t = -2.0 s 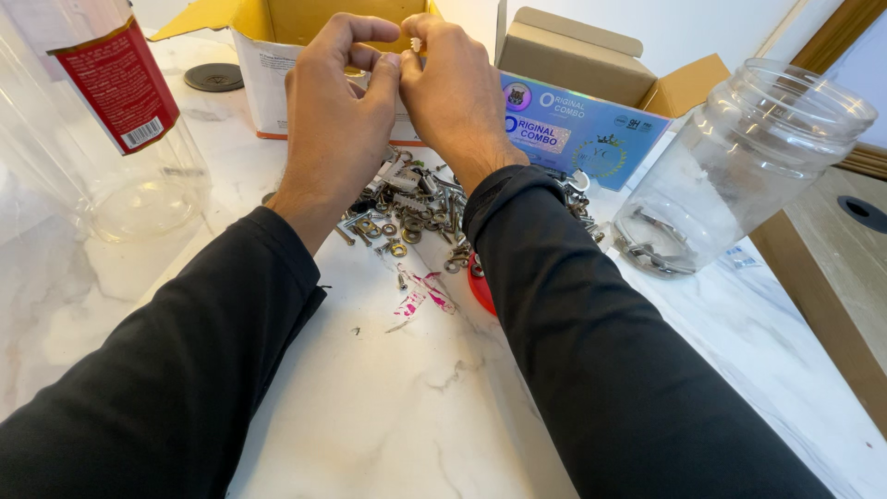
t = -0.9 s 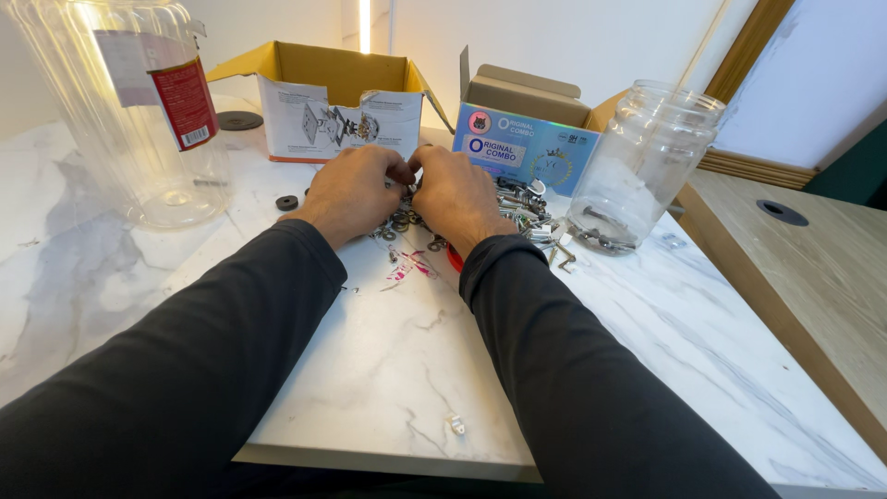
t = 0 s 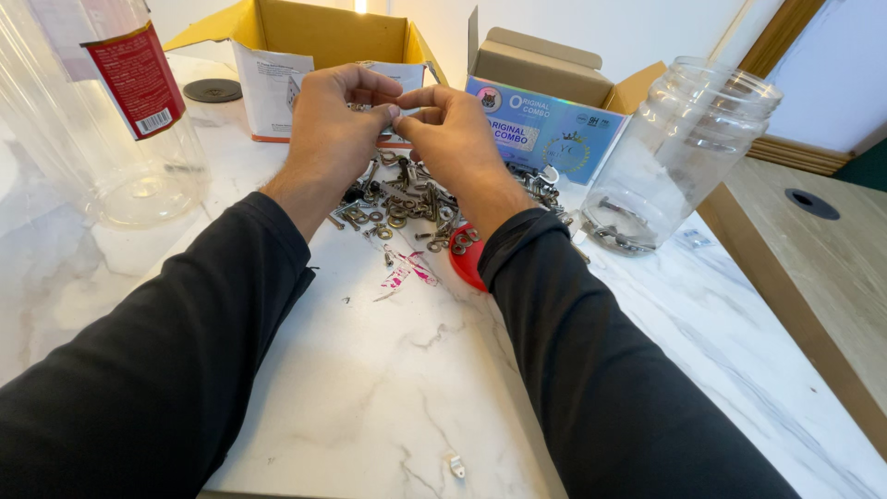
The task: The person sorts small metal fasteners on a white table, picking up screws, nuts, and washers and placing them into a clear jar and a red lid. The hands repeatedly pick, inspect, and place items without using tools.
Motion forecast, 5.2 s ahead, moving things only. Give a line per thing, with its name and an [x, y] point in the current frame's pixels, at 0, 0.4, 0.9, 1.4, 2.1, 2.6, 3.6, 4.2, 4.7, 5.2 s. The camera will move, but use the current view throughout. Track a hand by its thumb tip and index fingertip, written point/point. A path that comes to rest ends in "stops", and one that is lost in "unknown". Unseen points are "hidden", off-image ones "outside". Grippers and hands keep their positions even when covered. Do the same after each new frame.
small silver fastener: [395, 121] [400, 135] [398, 119] [428, 52] hidden hidden hidden hidden hidden hidden
small flat metal bracket: hidden hidden hidden hidden hidden hidden [446, 108] [471, 113] [520, 69] [562, 57]
left hand: [395, 109]/[398, 95] [383, 135]/[395, 92] [392, 119]/[406, 76] [364, 55]/[361, 25] [397, 67]/[393, 55] [415, 169]/[394, 131] [443, 152]/[438, 54] [418, 190]/[388, 151] [438, 177]/[418, 157] [443, 156]/[425, 158]
right hand: [396, 122]/[397, 106] [385, 152]/[401, 109] [401, 128]/[410, 115] [429, 61]/[436, 55] [404, 36]/[426, 47] [424, 117]/[430, 103] [438, 121]/[442, 112] [470, 120]/[473, 114] [522, 76]/[526, 69] [544, 66]/[574, 47]

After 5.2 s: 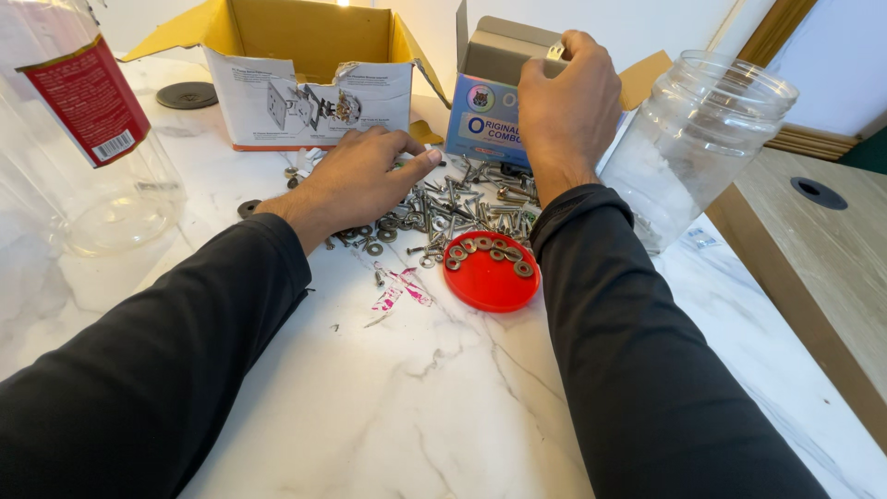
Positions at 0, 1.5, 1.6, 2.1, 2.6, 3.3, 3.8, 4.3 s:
screw with black sleeve: hidden hidden hidden [391, 160] [396, 103] [393, 123] [406, 87] [406, 57]
left hand: [435, 159]/[417, 161] [374, 188]/[393, 187] [375, 189]/[397, 184] [388, 145]/[391, 138] [382, 92]/[388, 82] [382, 108]/[381, 95] [377, 84]/[361, 28] [386, 92]/[374, 52]
right hand: [538, 62]/[568, 40] [410, 195]/[406, 176] [412, 193]/[406, 174] [397, 171]/[394, 138] [389, 108]/[391, 102] [399, 107]/[415, 105] [413, 64]/[434, 67] [419, 30]/[438, 39]

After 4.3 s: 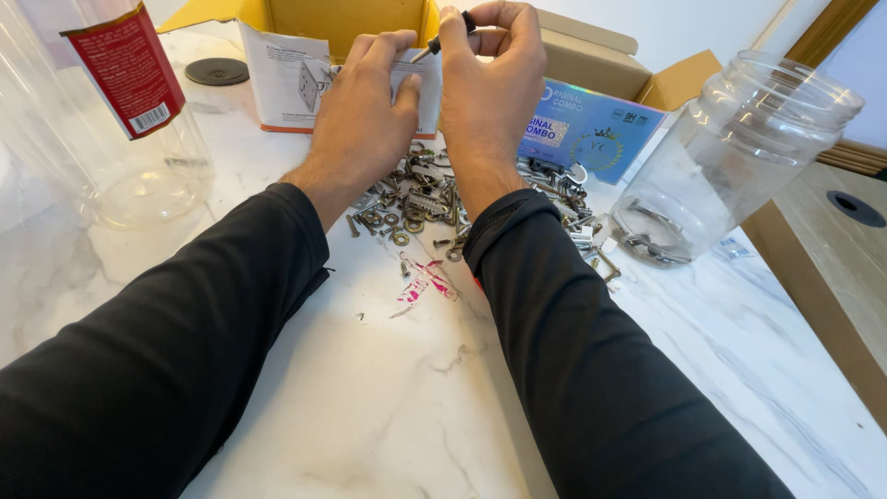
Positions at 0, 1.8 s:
left hand: [413, 79]/[404, 36] [392, 18]/[372, 18]
right hand: [453, 16]/[472, 26] outside/[468, 5]

